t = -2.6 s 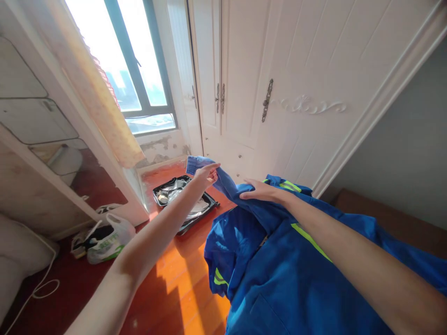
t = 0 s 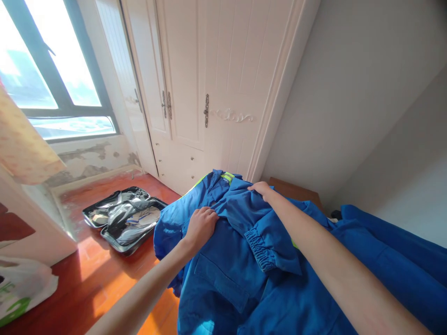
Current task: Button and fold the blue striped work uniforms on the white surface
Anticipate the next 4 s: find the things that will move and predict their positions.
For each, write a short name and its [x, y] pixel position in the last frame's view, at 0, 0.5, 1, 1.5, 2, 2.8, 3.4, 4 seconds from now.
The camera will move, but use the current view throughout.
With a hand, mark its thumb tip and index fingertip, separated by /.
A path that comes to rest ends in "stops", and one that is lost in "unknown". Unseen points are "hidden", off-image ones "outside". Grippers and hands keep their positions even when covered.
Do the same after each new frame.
blue work jacket with reflective stripes: [272, 265] [272, 264] [273, 265] [282, 277] [291, 293] [284, 285] [297, 297] [296, 301]
left hand: [219, 218]/[218, 220] [223, 217]/[226, 218] [207, 221]/[215, 214] [223, 221]/[222, 207] [220, 203]/[217, 198] [253, 202]/[253, 201] [224, 207]/[223, 204] [248, 288]/[243, 292]
right hand: [245, 187]/[246, 189] [233, 181]/[238, 182] [236, 178]/[237, 181] [273, 239]/[248, 232] [328, 300]/[332, 305] unknown

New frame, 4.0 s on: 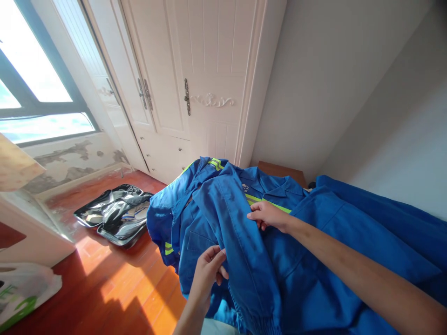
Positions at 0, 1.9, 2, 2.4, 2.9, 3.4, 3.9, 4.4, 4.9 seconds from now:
blue work jacket with reflective stripes: [269, 251] [268, 257] [269, 255] [259, 236] [261, 229] [257, 236] [253, 230] [260, 232] [262, 234]
left hand: [229, 247]/[227, 253] [235, 308]/[237, 297] [201, 256]/[200, 255] [197, 197]/[191, 195] [203, 205]/[191, 202] [202, 190]/[196, 190] [191, 199]/[186, 193] [190, 201]/[196, 196] [192, 196]/[192, 195]
right hand: [246, 216]/[253, 217] [247, 186]/[247, 184] [237, 171]/[239, 169] [227, 169]/[227, 166] [226, 165]/[229, 168] [228, 167]/[234, 172] unknown

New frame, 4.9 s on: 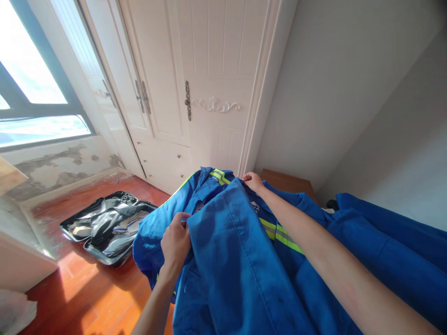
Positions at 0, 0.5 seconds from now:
blue work jacket with reflective stripes: [279, 274] [284, 286]
right hand: [243, 179]/[242, 179] [231, 253]/[217, 236]

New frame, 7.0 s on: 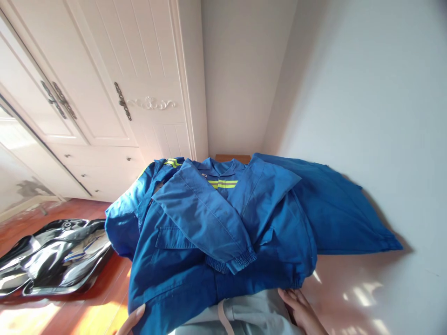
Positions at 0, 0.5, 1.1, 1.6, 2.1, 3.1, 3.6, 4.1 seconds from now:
blue work jacket with reflective stripes: [225, 233] [226, 238] [230, 224] [230, 221] [231, 221] [225, 231] [224, 211] [224, 214]
right hand: [279, 284]/[279, 283] [314, 308]/outside [299, 331]/outside [240, 285]/[229, 264] [231, 294]/[220, 270] [243, 283]/[224, 267] [239, 232]/[241, 237] unknown

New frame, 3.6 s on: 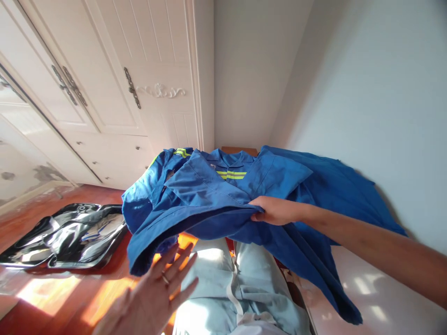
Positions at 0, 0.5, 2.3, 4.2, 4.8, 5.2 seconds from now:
blue work jacket with reflective stripes: [234, 200] [235, 202] [241, 207] [222, 152] [226, 174] [228, 170]
left hand: [134, 284]/[170, 252] [249, 231]/[247, 190] [222, 230]/[226, 241] [184, 119]/[185, 130] [204, 143]/[203, 145] [198, 147]/[193, 145]

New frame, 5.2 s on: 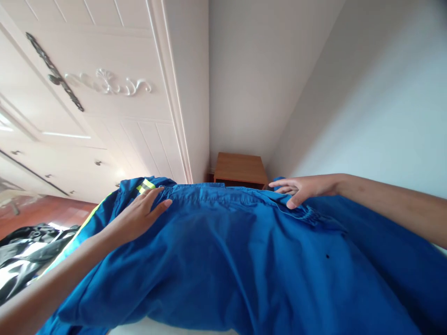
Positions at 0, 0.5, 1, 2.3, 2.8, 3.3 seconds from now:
blue work jacket with reflective stripes: [223, 251] [239, 253] [229, 278] stops
left hand: [169, 201]/[165, 187] [158, 230]/[147, 216] [96, 286]/[86, 279] [113, 273]/[102, 240] [208, 225]/[207, 207] [195, 228]/[193, 206]
right hand: [289, 207]/[269, 185] [307, 196]/[311, 195] [348, 243]/[352, 223] [351, 327]/[336, 268] [232, 229]/[235, 211] [284, 218]/[285, 201]

